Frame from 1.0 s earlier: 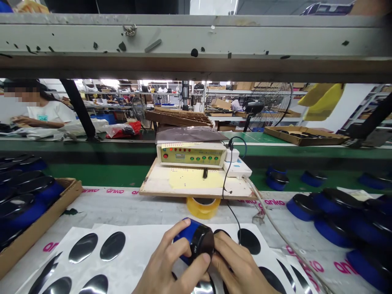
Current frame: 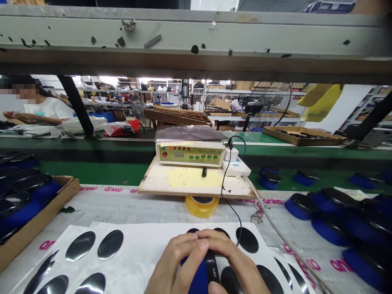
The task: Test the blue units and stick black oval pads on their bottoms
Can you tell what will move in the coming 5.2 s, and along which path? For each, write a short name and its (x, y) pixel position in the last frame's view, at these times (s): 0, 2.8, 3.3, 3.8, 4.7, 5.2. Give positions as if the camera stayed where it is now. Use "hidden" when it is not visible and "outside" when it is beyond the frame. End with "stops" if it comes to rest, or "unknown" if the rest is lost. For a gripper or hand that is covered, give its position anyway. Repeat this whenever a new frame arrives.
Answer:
blue round unit with black base: (200, 271) hidden (194, 262) (196, 268) (158, 212) (192, 228)

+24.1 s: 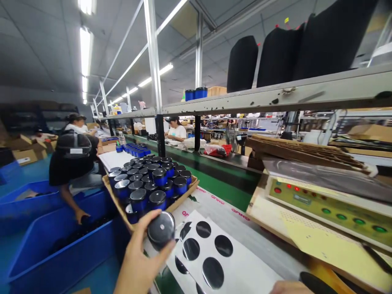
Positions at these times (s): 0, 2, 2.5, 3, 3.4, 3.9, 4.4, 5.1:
blue round unit with black base: (161, 230) outside outside outside outside outside outside outside

